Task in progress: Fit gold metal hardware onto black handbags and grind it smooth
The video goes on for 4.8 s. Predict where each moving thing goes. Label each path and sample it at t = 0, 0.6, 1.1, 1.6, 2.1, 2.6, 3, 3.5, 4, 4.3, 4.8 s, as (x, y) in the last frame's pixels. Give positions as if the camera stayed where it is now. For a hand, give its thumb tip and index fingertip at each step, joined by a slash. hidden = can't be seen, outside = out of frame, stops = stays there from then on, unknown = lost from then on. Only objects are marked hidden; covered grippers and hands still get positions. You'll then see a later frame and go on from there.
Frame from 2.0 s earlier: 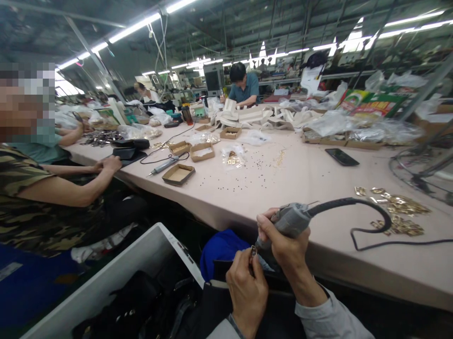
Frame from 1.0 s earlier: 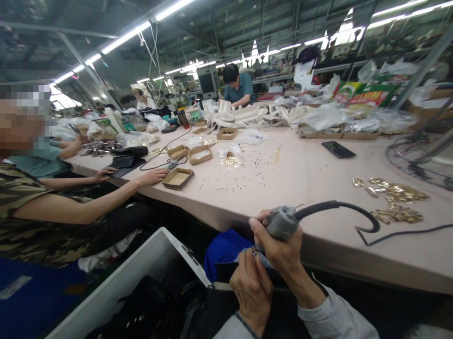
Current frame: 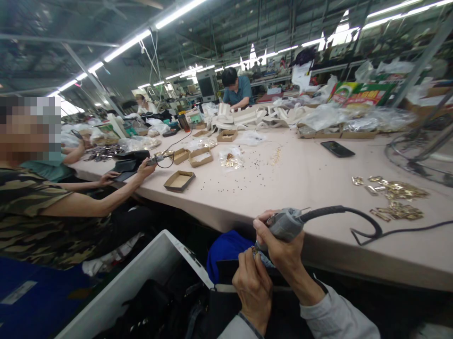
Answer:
grey corded rotary tool: (282, 228) (296, 225) (312, 226) (324, 221) (323, 219) (319, 217) (320, 213) (310, 208) (303, 207) (296, 207) (289, 210)
gold metal buckle: (254, 250) (255, 250) (253, 249) (250, 251) (250, 251) (251, 252) (249, 240) stops
black handbag: (246, 306) (254, 308) (260, 307) (263, 307) (266, 307) (268, 309) (263, 297) (262, 290) stops
left hand: (256, 258)/(256, 252) (257, 257)/(255, 249) (255, 256)/(253, 246) (252, 255)/(251, 247) (251, 254)/(254, 249) (256, 255)/(250, 258) (256, 247)/(255, 243) (250, 240)/(254, 240) (253, 243)/(254, 239) (252, 241)/(256, 243) (252, 244)/(257, 246)
right hand: (257, 221)/(263, 220) (269, 216)/(275, 211) (283, 213)/(291, 210) (296, 206)/(306, 205) (298, 204)/(308, 205) (301, 202)/(312, 205) (306, 199)/(315, 202) (296, 195)/(305, 198) (288, 195)/(296, 196) (283, 194)/(290, 195) (277, 195)/(283, 198)

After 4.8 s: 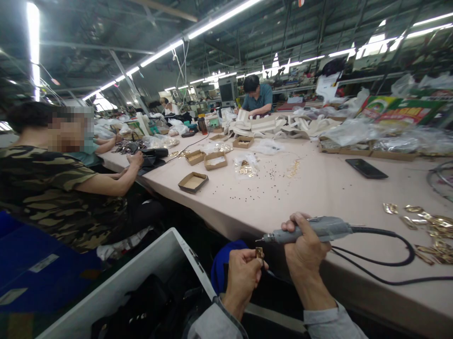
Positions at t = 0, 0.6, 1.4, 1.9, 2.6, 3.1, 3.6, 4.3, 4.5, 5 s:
grey corded rotary tool: (309, 232) (287, 234) (283, 229) (282, 230) (313, 236) (322, 247) (316, 247) (307, 247) (299, 245) (277, 245)
black handbag: (268, 315) (267, 319) (267, 322) (265, 323) (270, 323) (273, 324) (274, 324) (273, 322) (273, 324) (275, 327)
left hand: (262, 261)/(267, 264) (270, 264)/(276, 270) (270, 266)/(277, 273) (270, 263)/(276, 275) (266, 265)/(274, 270) (268, 266)/(274, 268) (269, 263)/(274, 269) (266, 267)/(274, 270) (266, 265)/(274, 271) (266, 260)/(272, 274)
right hand: (296, 213)/(303, 217) (278, 218)/(283, 220) (273, 215)/(279, 215) (271, 216)/(278, 216) (296, 218)/(306, 219) (299, 229)/(312, 229) (291, 230)/(305, 228) (282, 232)/(289, 234) (273, 236)/(277, 235) (250, 252)/(254, 249)

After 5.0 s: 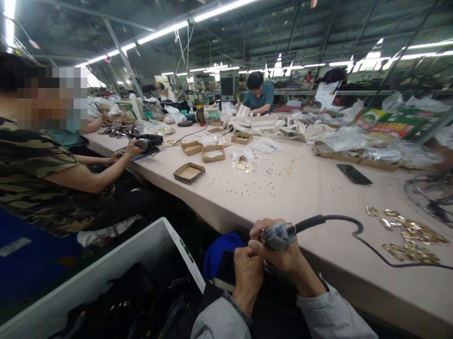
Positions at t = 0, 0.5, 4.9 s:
grey corded rotary tool: (277, 236) (314, 217) (310, 182)
left hand: (260, 251)/(265, 264) (263, 251)/(270, 256) unknown
right hand: (250, 242)/(253, 239) (293, 211)/(298, 207) (309, 172)/(314, 178)

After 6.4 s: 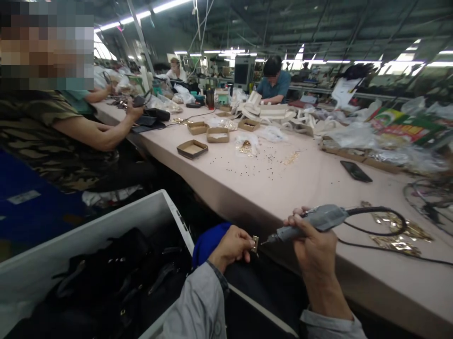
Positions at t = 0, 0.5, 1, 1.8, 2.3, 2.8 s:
grey corded rotary tool: (309, 224) (295, 229) (293, 231) (289, 231) (282, 233) (274, 235)
right hand: (296, 216)/(307, 211) (281, 222)/(293, 215) (278, 223)/(291, 216) (272, 226)/(284, 217) unknown

